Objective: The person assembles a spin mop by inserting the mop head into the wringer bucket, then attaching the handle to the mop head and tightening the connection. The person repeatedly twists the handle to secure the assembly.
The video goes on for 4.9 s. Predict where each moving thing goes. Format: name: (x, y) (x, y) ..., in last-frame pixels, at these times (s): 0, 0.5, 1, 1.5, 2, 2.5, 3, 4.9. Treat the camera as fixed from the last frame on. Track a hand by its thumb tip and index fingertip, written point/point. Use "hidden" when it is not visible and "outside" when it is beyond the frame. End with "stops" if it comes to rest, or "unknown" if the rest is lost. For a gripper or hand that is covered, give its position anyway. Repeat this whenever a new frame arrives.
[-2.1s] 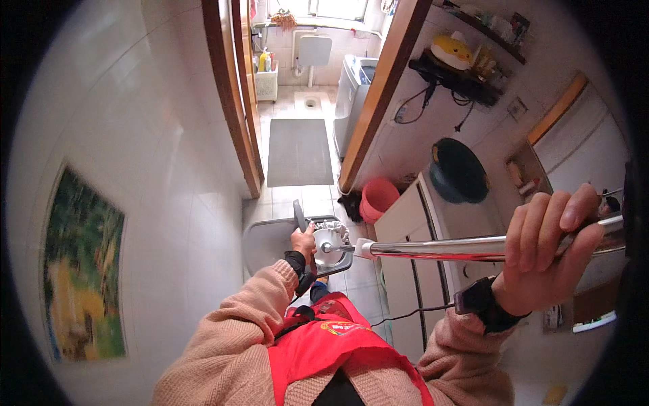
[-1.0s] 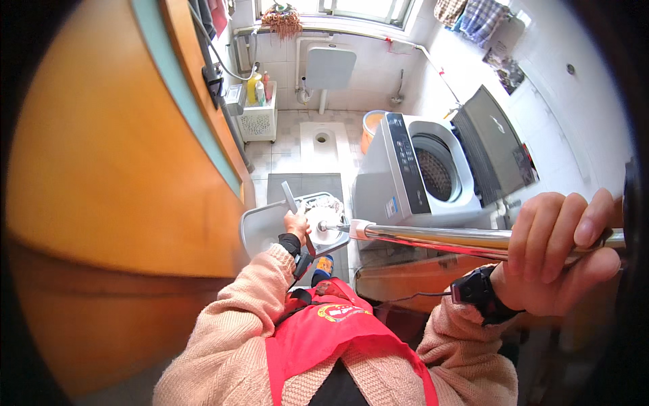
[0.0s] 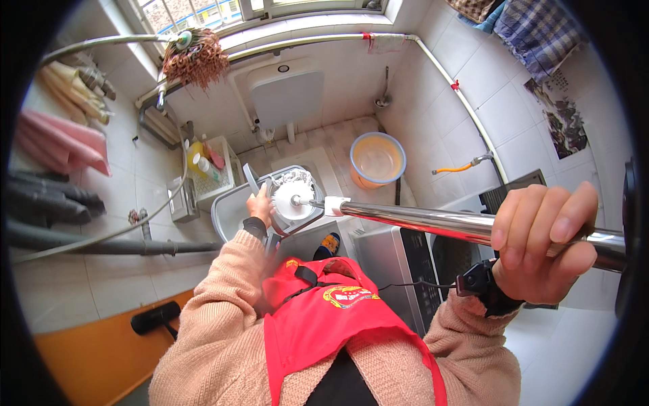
spin mop with steel handle: (406, 216) (331, 51) (294, 40) (368, 51) (423, 102) (429, 140) (424, 135) hidden
gray wringer mop bucket: (266, 206) (264, 169) (265, 165) (277, 158) (320, 165) (365, 173) (362, 176) (362, 168)
left hand: (265, 182)/(263, 192) (263, 147)/(260, 156) (261, 144)/(259, 154) (270, 143)/(268, 152) (326, 156)/(322, 165) (369, 173)/(367, 178) (354, 178)/(346, 183) (350, 176)/(343, 179)
right hand: (591, 282)/(560, 228) (425, 1)/(417, 17) outside (430, 35)/(431, 46) (487, 100)/(485, 105) (481, 129)/(483, 142) (470, 129)/(473, 138) unknown

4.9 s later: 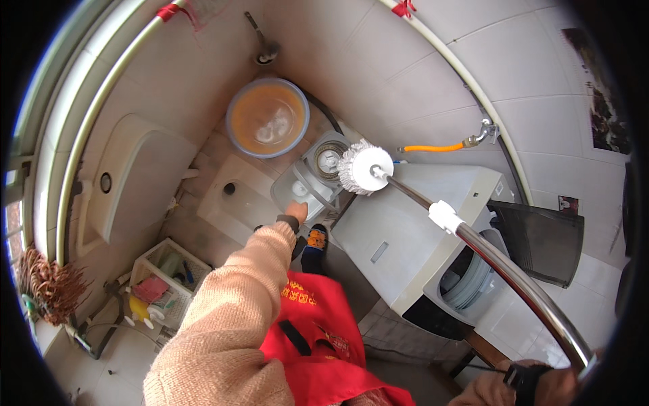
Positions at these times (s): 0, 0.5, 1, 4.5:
gray wringer mop bucket: (312, 178) (316, 174) (314, 183) (291, 212)
left hand: (305, 202)/(298, 205) (329, 193)/(328, 192) (320, 232)/(317, 218) (268, 190)/(268, 184)

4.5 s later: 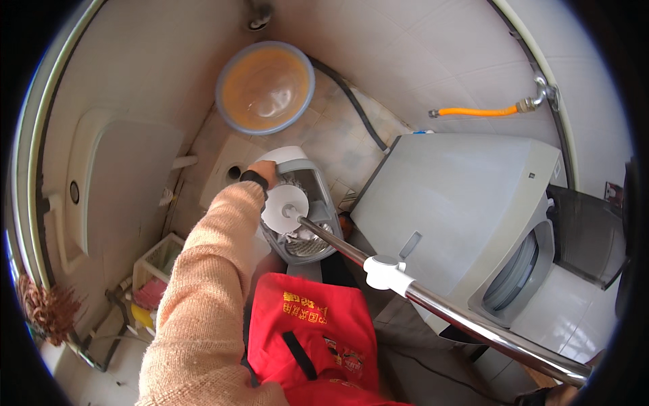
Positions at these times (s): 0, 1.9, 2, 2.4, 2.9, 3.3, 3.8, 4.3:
spin mop with steel handle: hidden hidden (443, 161) (486, 128) (580, 68) (590, 83) (609, 169) (602, 172)
gray wringer mop bucket: (300, 206) (337, 152) (348, 156) stops
chrome faucet lever: (548, 93) (548, 93) (548, 93) (548, 93) (548, 93) (547, 87) (527, 82) hidden
left hand: (272, 177)/(272, 170) (303, 190)/(282, 185) (293, 192)/(273, 187) (246, 201)/(231, 177) unknown

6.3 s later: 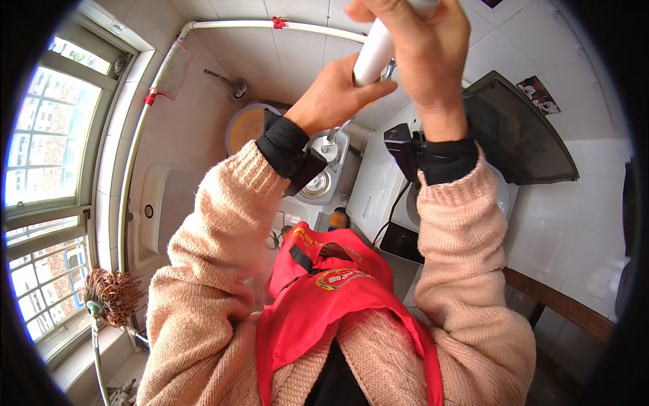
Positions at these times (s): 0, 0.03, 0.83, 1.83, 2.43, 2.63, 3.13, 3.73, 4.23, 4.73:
spin mop with steel handle: (365, 73) (367, 76) (338, 109) (353, 108) (346, 121) (346, 112) (353, 110) (358, 121) stops
left hand: (395, 93)/(379, 82) (396, 94)/(379, 84) (350, 120)/(348, 99) (362, 125)/(356, 107) (343, 134)/(346, 122) (358, 127)/(354, 108) (359, 125)/(356, 108) (364, 137)/(361, 116) (351, 136)/(351, 121) (365, 138)/(357, 113)
right hand: outside outside (317, 89)/(336, 91) (342, 81)/(361, 84) (322, 110)/(338, 112) (327, 89)/(348, 91) (336, 88)/(354, 93) (338, 98)/(361, 100) (328, 110)/(344, 112) (337, 98)/(360, 97)

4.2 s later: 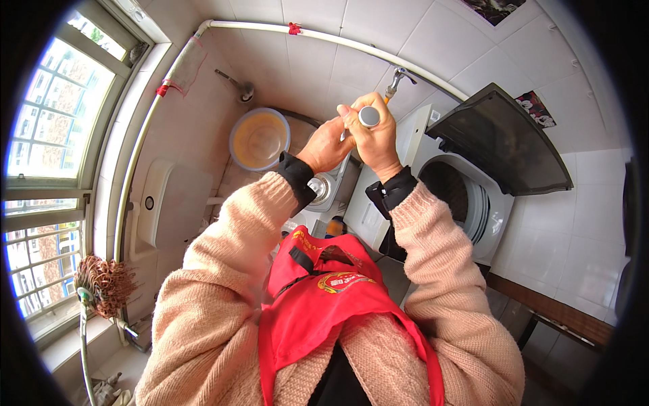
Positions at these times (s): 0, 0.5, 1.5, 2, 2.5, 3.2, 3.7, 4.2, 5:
spin mop with steel handle: (360, 122) (369, 118) (374, 115) (348, 129) (364, 112) (352, 123) (362, 115) (351, 115) (347, 130)
left hand: (358, 139)/(359, 124) (375, 137)/(369, 113) (375, 135)/(366, 113) (347, 144)/(348, 132) (375, 129)/(367, 109) (356, 139)/(354, 126) (359, 136)/(357, 121) (354, 139)/(350, 124) (345, 144)/(346, 136)
right hand: (340, 110)/(355, 114) (356, 94)/(375, 96) (361, 88)/(381, 92) (327, 121)/(339, 121) (346, 82)/(362, 83) (329, 116)/(341, 117) (340, 106)/(355, 108) (323, 112)/(337, 112) (325, 125)/(337, 128)

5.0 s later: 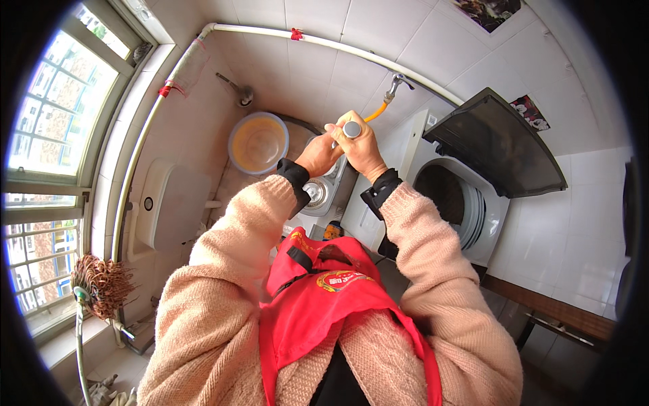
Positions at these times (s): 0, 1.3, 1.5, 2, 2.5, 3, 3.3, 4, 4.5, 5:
spin mop with steel handle: (348, 133) (374, 116) (368, 118) (352, 130) (367, 128) (359, 138) (378, 120) (362, 130) (355, 136) (372, 126)
left hand: (346, 147)/(346, 139) (374, 134)/(373, 120) (363, 140)/(365, 132) (354, 146)/(357, 134) (361, 147)/(365, 139) (357, 158)/(362, 146) (374, 146)/(379, 132) (363, 151)/(367, 138) (354, 151)/(359, 141) (376, 147)/(378, 131)
right hand: (327, 128)/(339, 131) (351, 88)/(371, 100) (342, 107)/(357, 116) (330, 124)/(342, 129) (342, 120)/(357, 124) (336, 138)/(350, 143) (349, 109)/(363, 119) (339, 130)/(347, 134) (333, 131)/(346, 135) (361, 108)/(372, 117)

